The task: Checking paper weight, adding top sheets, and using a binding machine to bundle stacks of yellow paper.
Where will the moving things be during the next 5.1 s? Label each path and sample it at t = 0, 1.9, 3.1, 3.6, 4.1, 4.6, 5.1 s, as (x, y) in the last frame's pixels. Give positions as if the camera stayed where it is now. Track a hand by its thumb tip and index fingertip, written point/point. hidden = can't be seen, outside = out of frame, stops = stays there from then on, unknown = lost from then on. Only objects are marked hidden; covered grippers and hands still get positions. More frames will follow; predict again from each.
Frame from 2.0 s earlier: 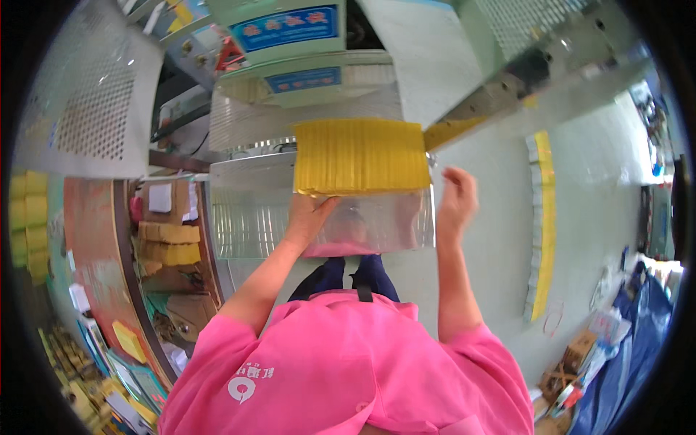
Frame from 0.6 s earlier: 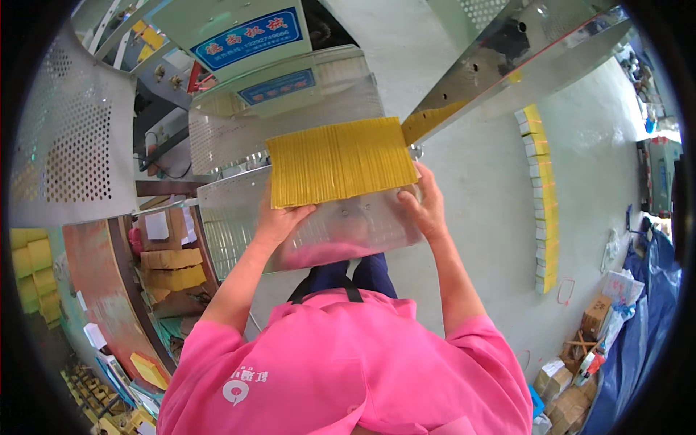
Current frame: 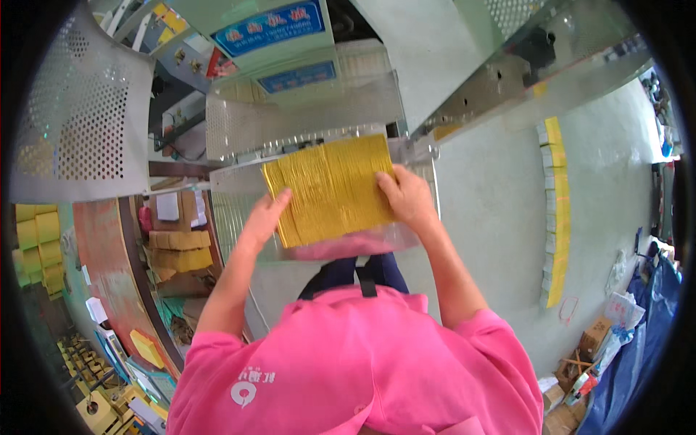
stack of yellow paper: (331, 190) (336, 140) (333, 140) (333, 162) (324, 159) (343, 227) (509, 285)
left hand: (286, 185)/(293, 186) (287, 142)/(291, 132) (291, 146)/(298, 138) (281, 166)/(276, 159) (265, 145)/(282, 144) (312, 199)/(327, 200) (509, 250)/(507, 252)
right hand: (380, 175)/(390, 176) (392, 127)/(380, 112) (377, 130)/(373, 118) (400, 162)/(399, 153) (381, 156)/(381, 146) (403, 226)/(394, 213) (531, 295)/(525, 281)

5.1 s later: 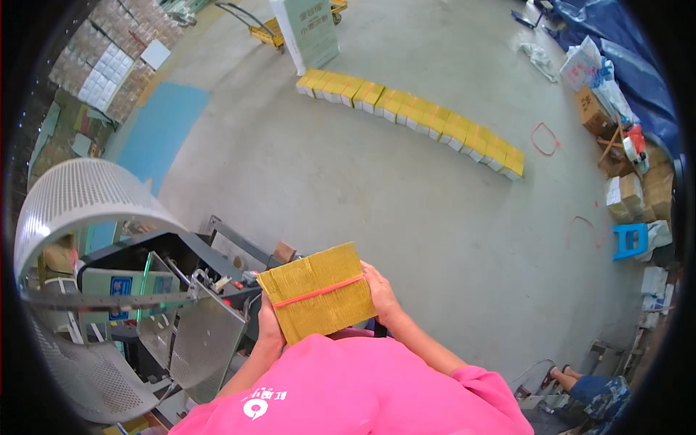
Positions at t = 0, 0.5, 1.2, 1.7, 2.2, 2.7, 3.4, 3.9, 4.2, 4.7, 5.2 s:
stack of yellow paper: (319, 294) (347, 154) (360, 96) (290, 79) (273, 65) (277, 72) (291, 82) (290, 79) (291, 78) stops
left hand: (264, 286)/(285, 278) (302, 142)/(321, 152) (326, 86)/(341, 100) (268, 81)/(282, 90) (257, 75)/(260, 84) (270, 76)/(270, 82) (286, 88)/(284, 97) (283, 81)/(280, 89) (284, 84)/(281, 92) (287, 84)/(285, 91) (295, 95)/(303, 97)
right hand: (366, 268)/(353, 261) (395, 147)/(382, 148) (394, 98)/(384, 106) (305, 72)/(308, 81) (283, 62)/(286, 69) (285, 68)/(287, 72) (308, 74)/(309, 72) (302, 66)/(308, 67) (304, 70)/(309, 70) (309, 76)/(311, 76) (307, 76)/(309, 77)

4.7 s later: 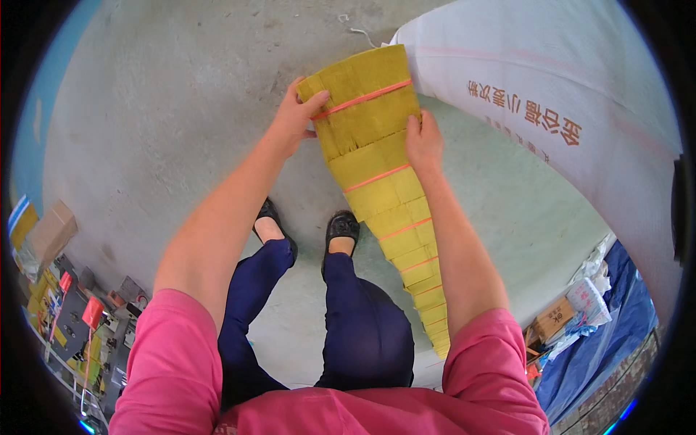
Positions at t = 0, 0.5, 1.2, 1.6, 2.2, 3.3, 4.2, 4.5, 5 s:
stack of yellow paper: (362, 100) (359, 100) (360, 101) (357, 87) (357, 87) hidden hidden hidden hidden
left hand: (328, 91)/(308, 82) (322, 154)/(343, 152) (302, 117)/(314, 122) (204, 304)/(206, 298) (342, 388)/(347, 375) (356, 412)/(358, 410) (250, 430)/(250, 427) (233, 432)/(230, 426) outside
right hand: (411, 115)/(418, 109) (406, 116)/(410, 100) (413, 120)/(425, 101) (328, 378)/(320, 355) (371, 375)/(345, 362) (273, 401)/(271, 395) (264, 400)/(265, 396) (253, 403)/(255, 400) (212, 406)/(213, 402)

